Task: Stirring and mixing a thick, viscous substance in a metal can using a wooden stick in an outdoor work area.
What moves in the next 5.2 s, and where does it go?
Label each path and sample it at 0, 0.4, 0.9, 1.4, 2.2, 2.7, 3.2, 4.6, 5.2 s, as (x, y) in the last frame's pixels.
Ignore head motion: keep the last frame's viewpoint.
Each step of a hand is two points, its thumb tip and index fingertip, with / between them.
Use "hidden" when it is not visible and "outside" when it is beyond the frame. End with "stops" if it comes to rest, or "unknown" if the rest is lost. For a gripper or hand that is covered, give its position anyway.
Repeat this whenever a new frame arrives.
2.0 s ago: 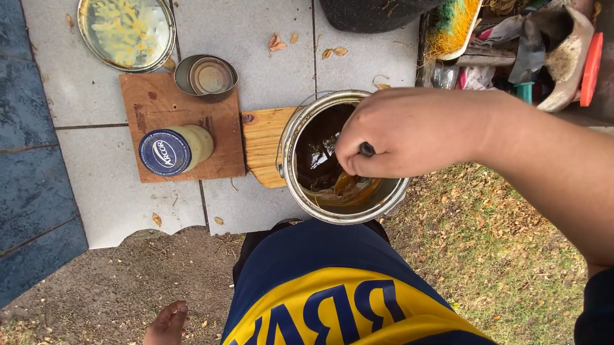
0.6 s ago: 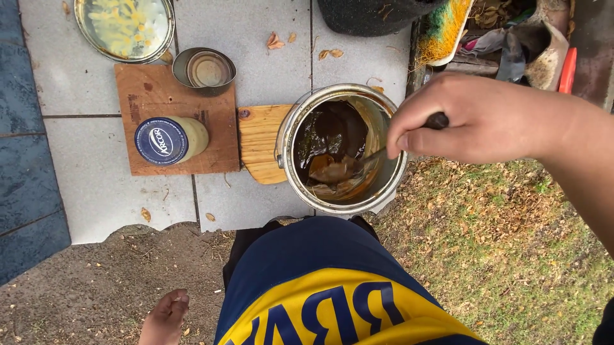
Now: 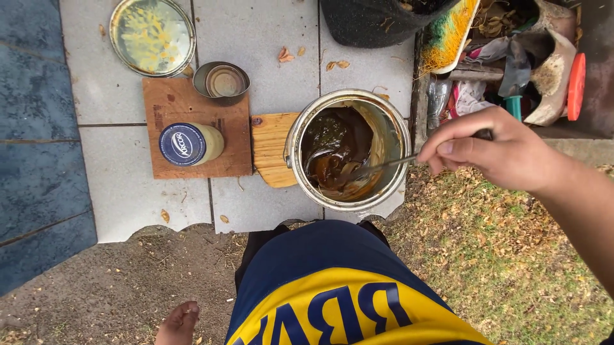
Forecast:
thin wooden stirring stick: (411, 159) (361, 167) (395, 156) (399, 166) (374, 163) (358, 160) (396, 172) (402, 192) (417, 196)
amber lump of congealed varnish skin: (335, 172) (334, 172) (327, 181) (327, 184) (340, 152) (336, 162) (339, 171) (326, 183) (345, 173)
left hand: (196, 311)/(200, 306) (190, 309)/(193, 306) (199, 313)/(202, 309) (204, 302)/(203, 296) (205, 309)/(206, 307) (217, 284)/(218, 276) (224, 277)/(222, 267) stops
right hand: (442, 151)/(421, 158) (360, 163)/(364, 175) (419, 138)/(403, 158) (446, 146)/(430, 156) (425, 162)/(422, 153) (394, 149)/(413, 166) (409, 165)/(449, 179) (428, 191)/(444, 217) (443, 197)/(451, 224)

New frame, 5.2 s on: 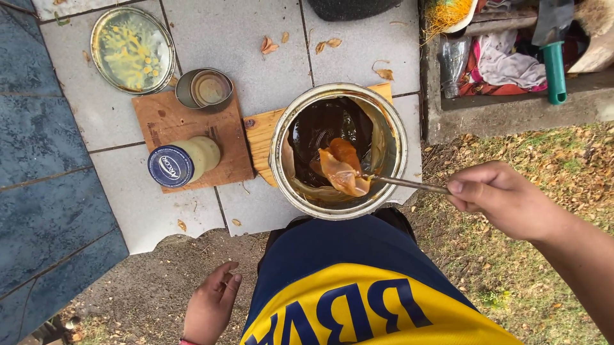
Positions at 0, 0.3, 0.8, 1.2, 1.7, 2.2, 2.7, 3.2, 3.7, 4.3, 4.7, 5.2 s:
thin wooden stirring stick: (425, 187) (455, 175) (498, 174) (479, 183) (418, 196) (423, 199) (423, 212) (416, 224) (435, 251) (439, 272) (435, 263) (438, 263)
amber lump of congealed varnish skin: (343, 168) (369, 149) (393, 120) (379, 109) (341, 132) (348, 121) (349, 132) (346, 143) (356, 149) (367, 161) (363, 154) (365, 153)
left hand: (239, 278)/(237, 265) (244, 262)/(244, 245) (240, 265)/(239, 250) (228, 284)/(233, 280) (223, 282)/(228, 280) (218, 277)/(223, 276) (218, 277)/(224, 276) (221, 278)/(225, 277) (220, 273)/(226, 274) stops
right hand: (455, 187)/(467, 215) (490, 184)/(515, 212) (548, 208)/(561, 249) (516, 212)/(534, 262) (447, 233)/(443, 261) (441, 234)/(427, 259) (442, 250)/(424, 273) (436, 261)/(415, 286) (454, 285)/(426, 318) (464, 313)/(428, 344) (458, 305)/(425, 333) (461, 308)/(428, 334)

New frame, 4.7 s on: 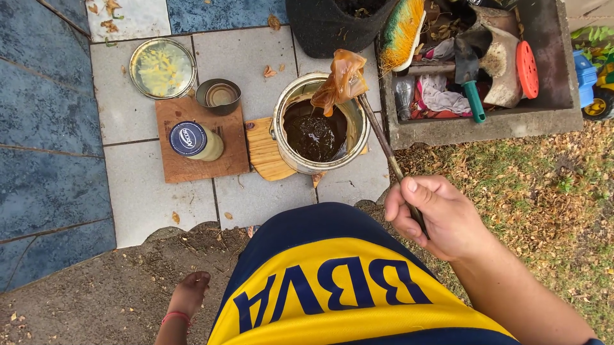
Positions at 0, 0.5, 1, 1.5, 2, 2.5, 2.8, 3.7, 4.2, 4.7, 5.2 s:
thin wooden stirring stick: (390, 157) (392, 155) (392, 154) (392, 152) (394, 153) (397, 154) (393, 158) (357, 173) (330, 167) (293, 173) (285, 167)
amber lump of congealed varnish skin: (342, 80) (342, 78) (341, 77) (343, 76) (344, 74) (347, 71) (342, 78) (331, 92) (351, 82) (327, 96) (322, 85)
left hand: (208, 275)/(212, 279) (206, 273)/(210, 277) (206, 273)/(209, 277) (206, 275)/(213, 280) (223, 256)/(224, 276) (210, 265)/(214, 279) (292, 224)/(302, 206) (371, 189)/(385, 202) (334, 177)/(342, 193) (292, 184)/(280, 204) (286, 181)/(266, 203)
right hand: (408, 184)/(390, 217) (410, 184)/(391, 215) (410, 183)/(392, 216) (410, 182)/(392, 214) (413, 182)/(394, 213) (419, 185)/(398, 219) (417, 190)/(396, 224) (368, 203)/(348, 235) (352, 212)/(330, 212) (385, 212)/(372, 205) (380, 215)/(368, 208)

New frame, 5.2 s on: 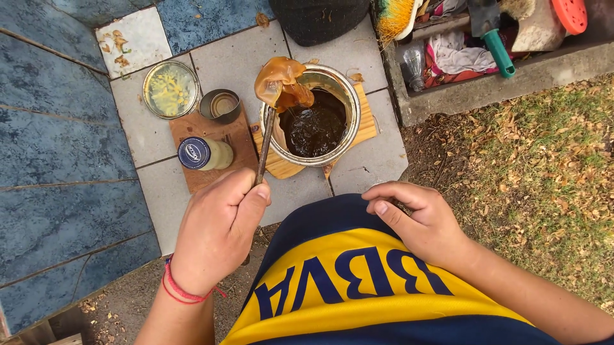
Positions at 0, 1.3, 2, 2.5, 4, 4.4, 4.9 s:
thin wooden stirring stick: (261, 172) (263, 171) (289, 171) (285, 173) stops
amber lump of congealed varnish skin: (282, 83) (284, 86) (310, 113) (305, 111) (304, 99) stops
left hand: (263, 186)/(248, 209) (264, 184)/(242, 207) (290, 177)/(277, 196) (285, 183)/(274, 205) (286, 180)/(272, 200) (285, 180)/(271, 202) (284, 183)/(269, 205)

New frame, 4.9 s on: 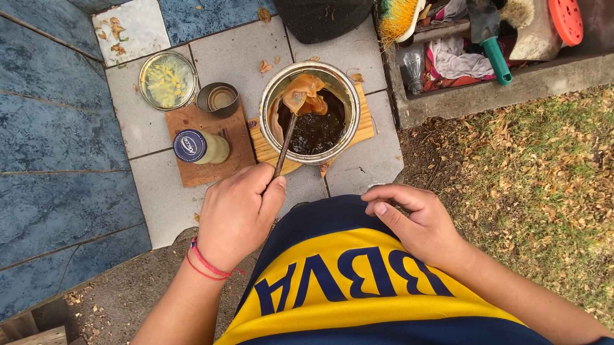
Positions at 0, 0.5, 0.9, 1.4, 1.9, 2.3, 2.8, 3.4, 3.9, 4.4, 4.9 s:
thin wooden stirring stick: (279, 168) (281, 170) (281, 168) (271, 166) (265, 167) (266, 168) (267, 168) (264, 166) (262, 170) (258, 174) (259, 174)
amber lump of congealed varnish skin: (305, 95) (305, 98) (304, 97) (297, 87) (292, 81) (292, 83) (294, 86) (289, 87) (288, 90) (280, 93) (283, 94)
left hand: (282, 178)/(266, 200) (283, 180)/(269, 202) (282, 178)/(267, 201) (275, 174)/(260, 197) (270, 177)/(252, 198) (270, 176)/(253, 198) (271, 175)/(256, 199) (265, 177)/(245, 199) (263, 183)/(240, 202) stops
right hand: (378, 204)/(363, 201) (375, 203)/(360, 200) (375, 203)/(361, 200) (375, 201)/(360, 197) (372, 199)/(358, 197) (372, 199)/(358, 197) (372, 199)/(357, 197) (368, 194)/(356, 189) (362, 101)/(358, 92) (349, 97)/(346, 88) (343, 90)/(354, 89)

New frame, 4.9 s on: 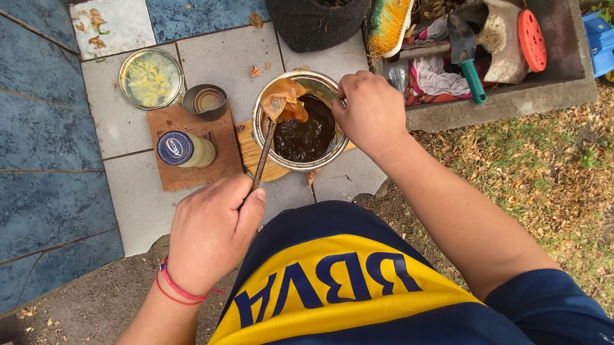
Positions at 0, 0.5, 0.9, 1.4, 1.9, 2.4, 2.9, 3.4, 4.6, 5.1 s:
thin wooden stirring stick: (256, 180) (254, 183) (255, 183) (255, 179) (258, 178) (249, 174) (268, 171) (266, 173) (271, 179) (275, 177)
amber lump of congealed varnish skin: (284, 101) (279, 103) (281, 102) (282, 101) (284, 98) (276, 89) (296, 101) (294, 100) (300, 108) (302, 109)
small thin twig: hidden hidden (350, 61) (415, 53) (420, 83) (404, 96) (379, 127) (382, 128) hidden hidden
left hand: (259, 193)/(237, 212) (257, 196)/(235, 215) (257, 195)/(236, 214) (256, 193)/(233, 212) (259, 190)/(238, 209) (253, 186)/(231, 204) (269, 179)/(250, 198) (269, 180)/(251, 200) (276, 185)/(257, 207) (277, 187)/(257, 209)
right hand: (337, 100)/(348, 100) (346, 95)/(342, 102) (359, 71)/(361, 73) (417, 65)/(420, 66) (428, 93)/(432, 89) (423, 106)/(426, 106) (394, 136)/(397, 135) (387, 136)/(389, 136) (351, 132)/(350, 132) (356, 135)/(355, 134)

